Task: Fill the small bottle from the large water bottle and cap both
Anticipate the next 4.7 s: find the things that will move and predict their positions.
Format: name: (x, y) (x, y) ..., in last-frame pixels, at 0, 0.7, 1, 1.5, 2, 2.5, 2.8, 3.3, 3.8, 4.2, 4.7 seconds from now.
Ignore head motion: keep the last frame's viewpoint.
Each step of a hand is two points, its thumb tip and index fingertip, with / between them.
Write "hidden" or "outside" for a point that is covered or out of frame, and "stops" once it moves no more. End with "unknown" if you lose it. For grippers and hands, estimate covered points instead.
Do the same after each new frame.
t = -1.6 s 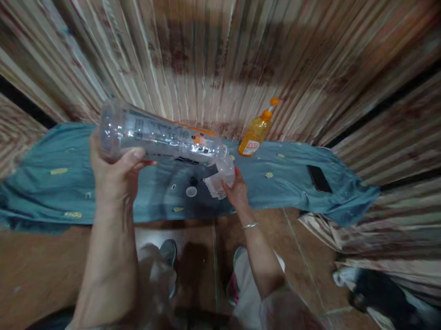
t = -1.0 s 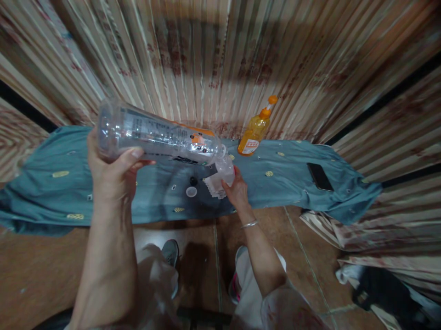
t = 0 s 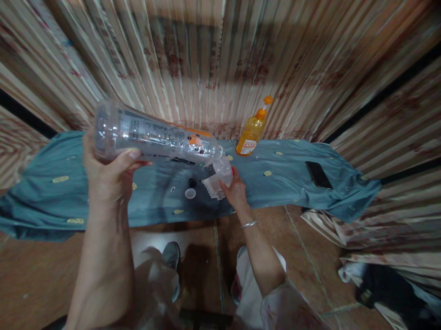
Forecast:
large clear water bottle: (158, 141) (159, 139) (159, 139) (160, 138) (161, 137) (161, 137) (162, 137) (162, 135) stops
left hand: (144, 153)/(113, 130) (144, 151)/(106, 123) (144, 150)/(107, 122) (145, 148)/(114, 125) (146, 146)/(110, 122) (144, 146)/(114, 122) (144, 145)/(114, 124) (144, 145)/(112, 115) (143, 145)/(112, 115) (145, 143)/(110, 112) (146, 142)/(112, 108)

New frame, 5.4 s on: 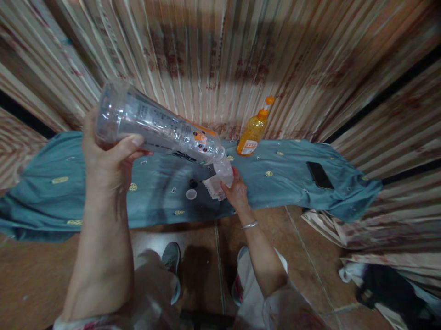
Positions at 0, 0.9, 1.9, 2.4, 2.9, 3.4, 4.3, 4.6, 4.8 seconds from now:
large clear water bottle: (162, 130) (162, 128) (162, 124) (162, 122) (163, 121) (163, 119) (165, 117) stops
left hand: (144, 138)/(111, 105) (147, 136)/(111, 99) (148, 135)/(113, 95) (148, 133)/(112, 90) (151, 133)/(116, 91) (151, 131)/(117, 91) (153, 132)/(118, 85) (152, 134)/(117, 82) (154, 130)/(116, 82)

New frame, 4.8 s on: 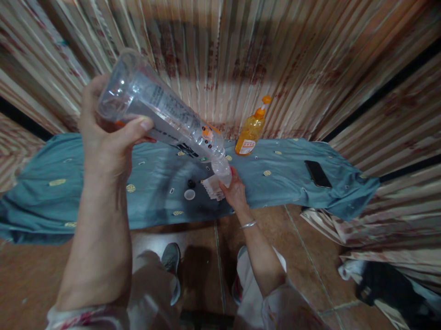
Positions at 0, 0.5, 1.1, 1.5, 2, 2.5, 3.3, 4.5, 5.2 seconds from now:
large clear water bottle: (165, 115) (166, 114) (167, 113) (168, 112) (162, 125) (164, 151) (183, 165) (162, 156) (157, 160)
small bottle with pink label: (222, 171) (222, 170) (222, 170) (222, 170) (223, 170) (224, 169) (227, 167) (234, 167) (244, 162)
left hand: (153, 130)/(114, 82) (155, 132)/(118, 82) (157, 129)/(119, 80) (157, 129)/(118, 78) (149, 131)/(113, 104) (144, 162)/(125, 146) (172, 183)/(153, 164) (175, 188)/(167, 180) (169, 184)/(156, 177)
right hand: (221, 182)/(230, 167) (221, 182)/(230, 167) (221, 182)/(231, 167) (221, 182)/(231, 167) (221, 181)/(231, 167) (222, 181)/(232, 167) (223, 179)/(234, 167) (225, 179)/(236, 170) (232, 176)/(242, 171)

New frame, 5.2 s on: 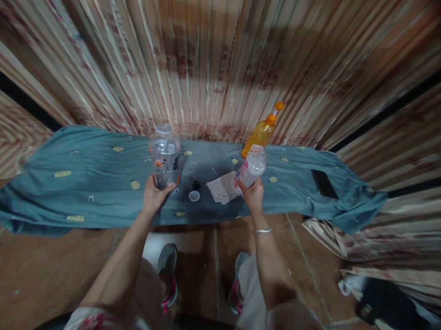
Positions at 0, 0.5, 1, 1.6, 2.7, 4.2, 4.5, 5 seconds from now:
large clear water bottle: (165, 159) (157, 165) stops
small bottle with pink label: (252, 167) (239, 172) (237, 171) (236, 172) (238, 172) (230, 185) (226, 182) (218, 185)
white paper tissue: (223, 188) (223, 188) (223, 188) (223, 188) (223, 188) (208, 180) (232, 186) (217, 180)
left hand: (174, 184)/(161, 176) (175, 188)/(160, 178) (166, 195)/(155, 189) (227, 196)/(218, 177) (241, 188)/(229, 169) (235, 211)/(223, 187) (232, 206)/(220, 185) (226, 204)/(218, 183)
right hand: (238, 180)/(248, 175) (227, 183)/(238, 175) (226, 183)/(237, 174) (225, 184)/(238, 173) (241, 188)/(241, 175) (235, 181)/(235, 179) (235, 191)/(234, 179) (217, 202)/(204, 183)

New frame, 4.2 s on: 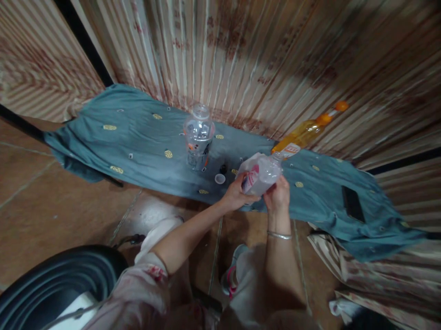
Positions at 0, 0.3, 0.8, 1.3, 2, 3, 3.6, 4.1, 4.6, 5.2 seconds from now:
small bottle with pink label: (262, 175) (259, 171) (251, 172) (249, 177) (264, 176) (263, 167) (263, 170) (260, 168) (246, 176) (272, 187)
white paper tissue: (249, 163) (283, 173) (272, 162) (285, 161) (281, 188) hidden (283, 187) (286, 165) (283, 151) (273, 166)
left hand: (262, 200)/(253, 175) (261, 195)/(251, 172) (255, 191)/(251, 170) (254, 195)/(250, 171) (255, 196)/(251, 168) (258, 189)/(250, 166) (258, 193)/(253, 171) (261, 192)/(252, 169) (254, 185)/(250, 169) (257, 202)/(258, 176)
right hand: (271, 172)/(270, 169) (274, 180)/(272, 169) (252, 186)/(245, 165) (250, 172)/(245, 178) (277, 144)/(268, 155) unknown

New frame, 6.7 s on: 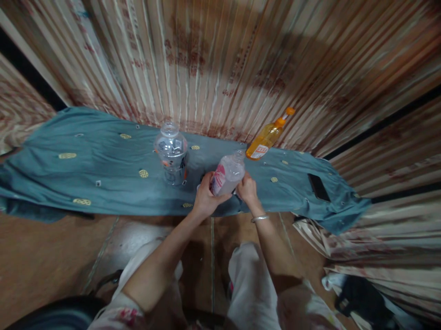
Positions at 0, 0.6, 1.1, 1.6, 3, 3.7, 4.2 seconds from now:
small bottle with pink label: (228, 173) (211, 171) (209, 169) (221, 177) (234, 193) stops
black bottle cap: (203, 179) hidden hidden (256, 150) (265, 181) (270, 178) (263, 183)
left hand: (231, 196)/(218, 175) (216, 191)/(201, 172) (215, 190)/(200, 173) (225, 198)/(212, 179) (228, 209)/(222, 187) stops
right hand: (238, 177)/(237, 173) (207, 180)/(203, 178) (206, 180)/(202, 180) (253, 153)/(250, 145) (254, 187)/(251, 177) (260, 184)/(255, 174) (255, 188)/(251, 179)

